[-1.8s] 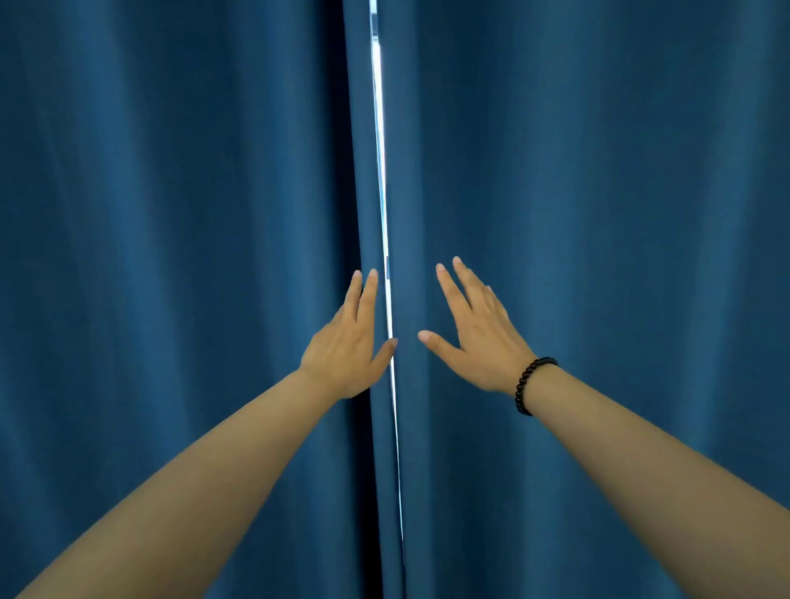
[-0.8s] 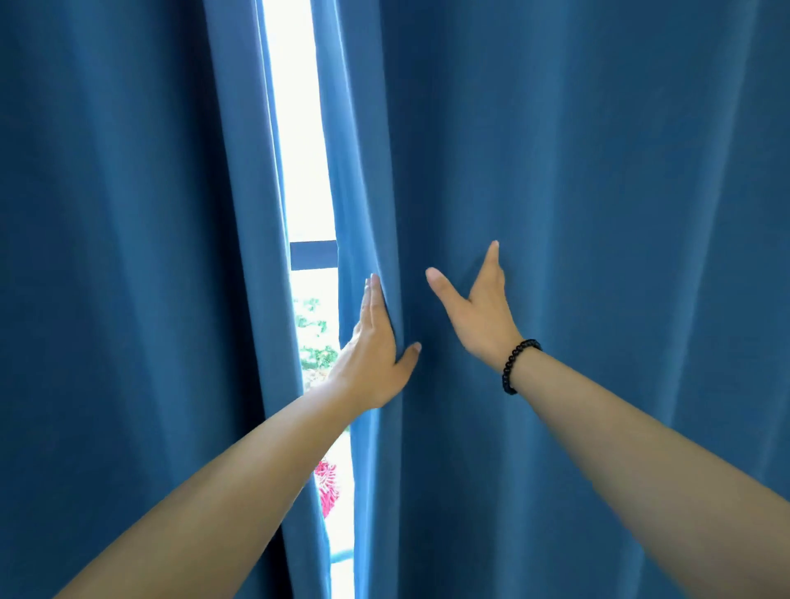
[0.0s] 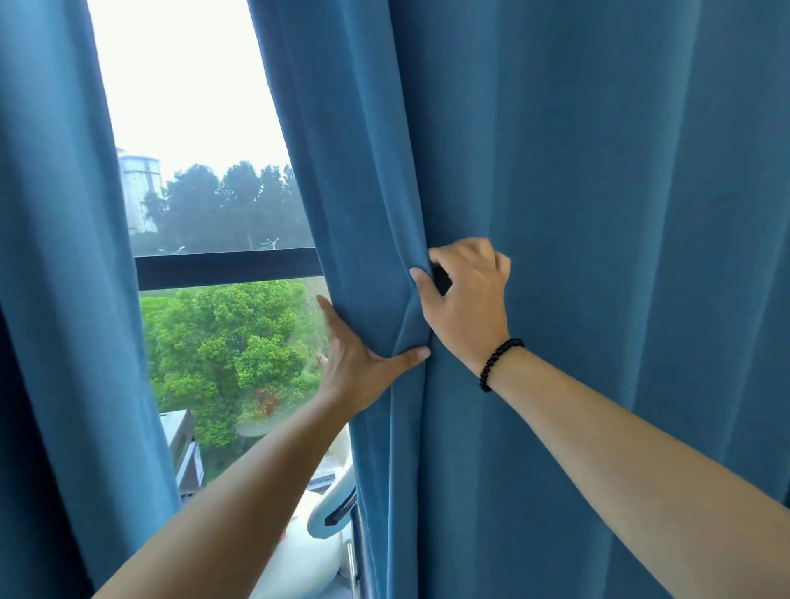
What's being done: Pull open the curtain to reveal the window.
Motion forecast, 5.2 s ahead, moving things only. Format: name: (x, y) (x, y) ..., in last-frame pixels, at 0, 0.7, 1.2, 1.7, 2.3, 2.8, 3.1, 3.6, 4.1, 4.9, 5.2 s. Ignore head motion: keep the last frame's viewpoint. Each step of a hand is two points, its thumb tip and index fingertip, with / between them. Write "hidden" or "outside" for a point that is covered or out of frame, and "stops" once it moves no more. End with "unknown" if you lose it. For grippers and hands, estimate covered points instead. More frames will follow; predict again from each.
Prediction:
blue curtain panel: (555, 296) (643, 303) (689, 294) (718, 295) (720, 270) (764, 267) outside outside outside outside outside
left hand: (430, 352)/(321, 291) (553, 335)/(494, 270) (565, 321)/(554, 260) (612, 352)/(624, 297) (694, 322)/(634, 262) (756, 309)/(721, 254) (786, 315)/(761, 258) outside outside outside outside
right hand: (420, 268)/(430, 275) (513, 270)/(575, 224) (578, 267)/(661, 223) (638, 262)/(650, 283) (700, 238)/(724, 257) (773, 227)/(783, 243) outside outside outside outside outside

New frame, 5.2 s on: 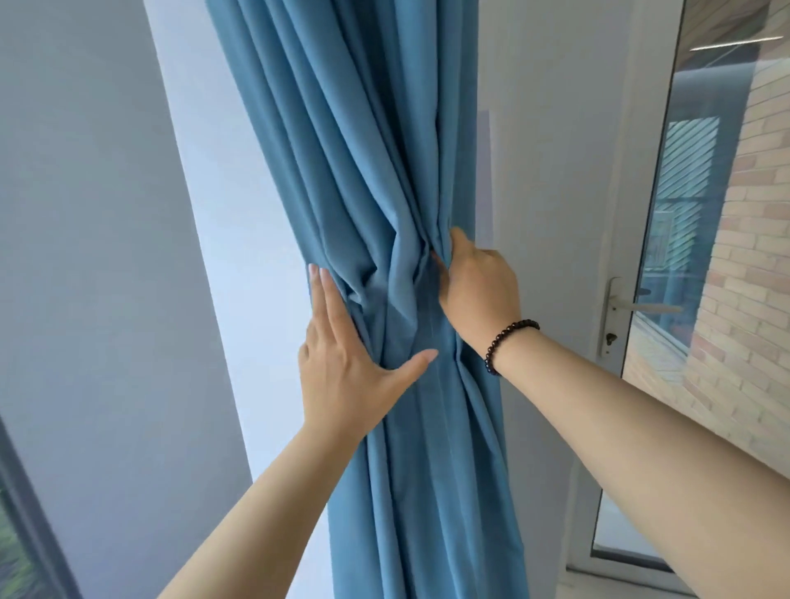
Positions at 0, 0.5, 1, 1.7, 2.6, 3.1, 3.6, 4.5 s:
blue curtain panel: (395, 284) (397, 275) (411, 258) (430, 242) (426, 230) (426, 234) (424, 227) (422, 245)
left hand: (436, 351)/(328, 264) (449, 331)/(370, 268) (458, 314)/(403, 258) (481, 280)/(442, 247) (461, 294)/(426, 251) (464, 280)/(424, 253) (466, 280)/(432, 256) (444, 349)/(403, 305)
right hand: (457, 277)/(450, 265) (434, 251)/(423, 243) (434, 229)/(465, 198) (444, 237)/(446, 194) (458, 233)/(434, 189) (453, 231)/(433, 188) (430, 225)/(422, 192) (427, 273)/(426, 240)

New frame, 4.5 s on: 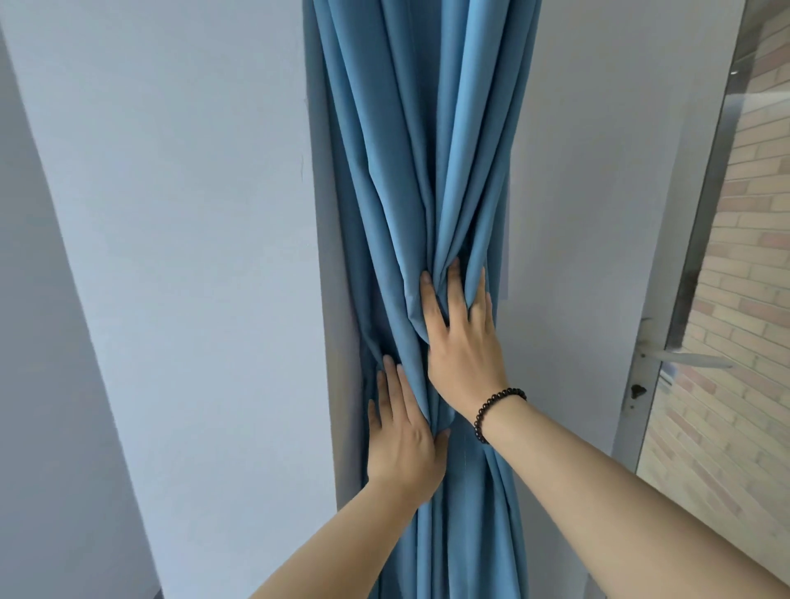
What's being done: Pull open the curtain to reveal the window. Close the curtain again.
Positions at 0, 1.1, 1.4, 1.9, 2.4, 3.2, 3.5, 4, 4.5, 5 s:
blue curtain panel: (426, 284) (488, 589) hidden hidden hidden hidden hidden hidden hidden hidden
left hand: (450, 426)/(394, 366) outside outside unknown
right hand: (431, 325)/(430, 275) outside/(457, 485) unknown

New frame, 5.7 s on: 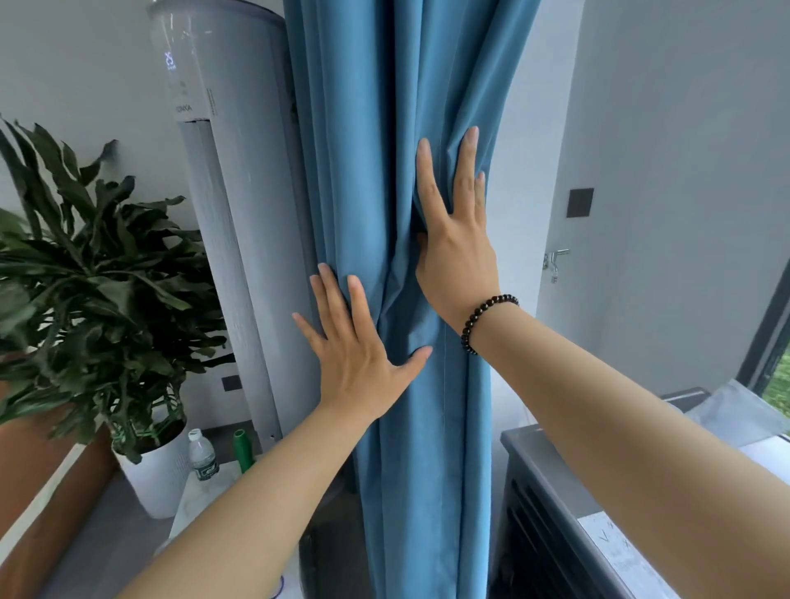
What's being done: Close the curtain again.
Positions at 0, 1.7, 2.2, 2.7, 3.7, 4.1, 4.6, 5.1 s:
blue curtain panel: (407, 284) (366, 236) (360, 232) (354, 225) (341, 218) (341, 225) (340, 234) (344, 240)
left hand: (430, 346)/(341, 272) (363, 303)/(362, 249) (355, 304)/(350, 243) (352, 279)/(352, 239) (353, 251)/(336, 211) (350, 252)/(335, 215) (346, 253)/(333, 216) (344, 260)/(336, 230)

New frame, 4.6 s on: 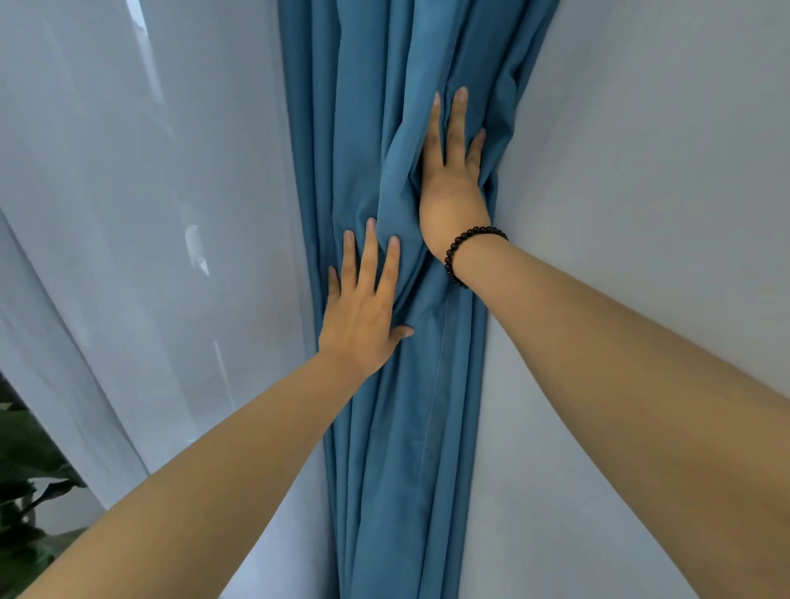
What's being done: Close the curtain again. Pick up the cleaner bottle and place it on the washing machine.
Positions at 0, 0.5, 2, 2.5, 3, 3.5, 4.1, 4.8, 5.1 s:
blue curtain panel: (401, 284) (391, 278) (422, 390) (422, 390) hidden hidden hidden hidden hidden
left hand: (413, 331)/(388, 236) (390, 326)/(380, 260) outside unknown
right hand: (457, 194)/(442, 91) (414, 167)/(405, 111) unknown

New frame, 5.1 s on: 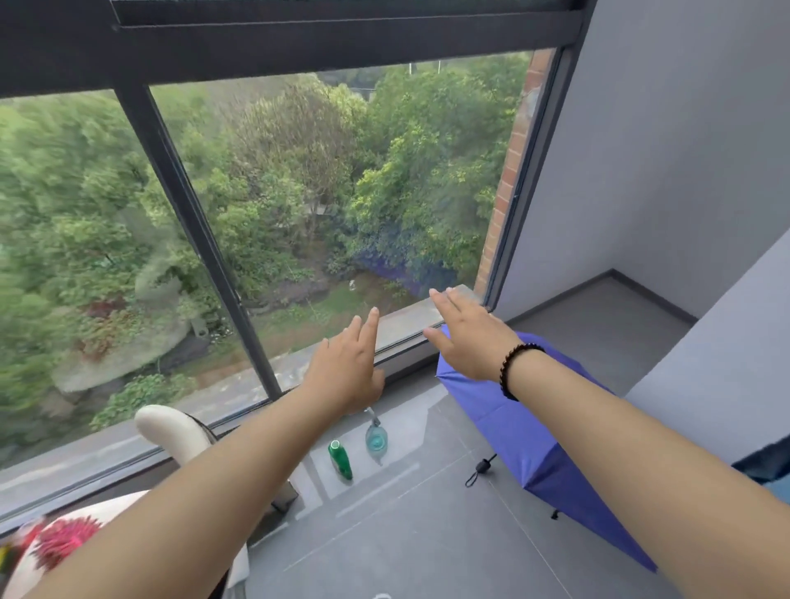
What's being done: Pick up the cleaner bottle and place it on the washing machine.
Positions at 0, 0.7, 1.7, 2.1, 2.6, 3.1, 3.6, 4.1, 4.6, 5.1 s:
green cleaner bottle: (341, 461) (341, 461) (341, 461) (341, 461) (339, 453) (339, 438) (321, 383) (296, 350) (271, 349) (228, 396)
clear blue spray bottle: (375, 436) (375, 436) (375, 436) (375, 436) (372, 436) (364, 412) (341, 348) (340, 312) (334, 326) (323, 357)
left hand: (381, 366)/(374, 304) (334, 341)/(318, 311) (339, 422)/(317, 411) (340, 437)/(315, 426) (342, 445)/(335, 443) (332, 427)/(330, 428) (312, 360)/(305, 360) (286, 320)/(278, 323) (261, 318)/(247, 322) (211, 358)/(188, 366)
right hand: (425, 326)/(431, 287) (360, 299)/(362, 278) (360, 383)/(357, 364) (364, 403)/(357, 387) (371, 409)/(367, 411) (362, 382)/(357, 386) (342, 314)/(337, 317) (339, 266)/(330, 263) (323, 265)/(316, 272) (279, 280)/(270, 280)

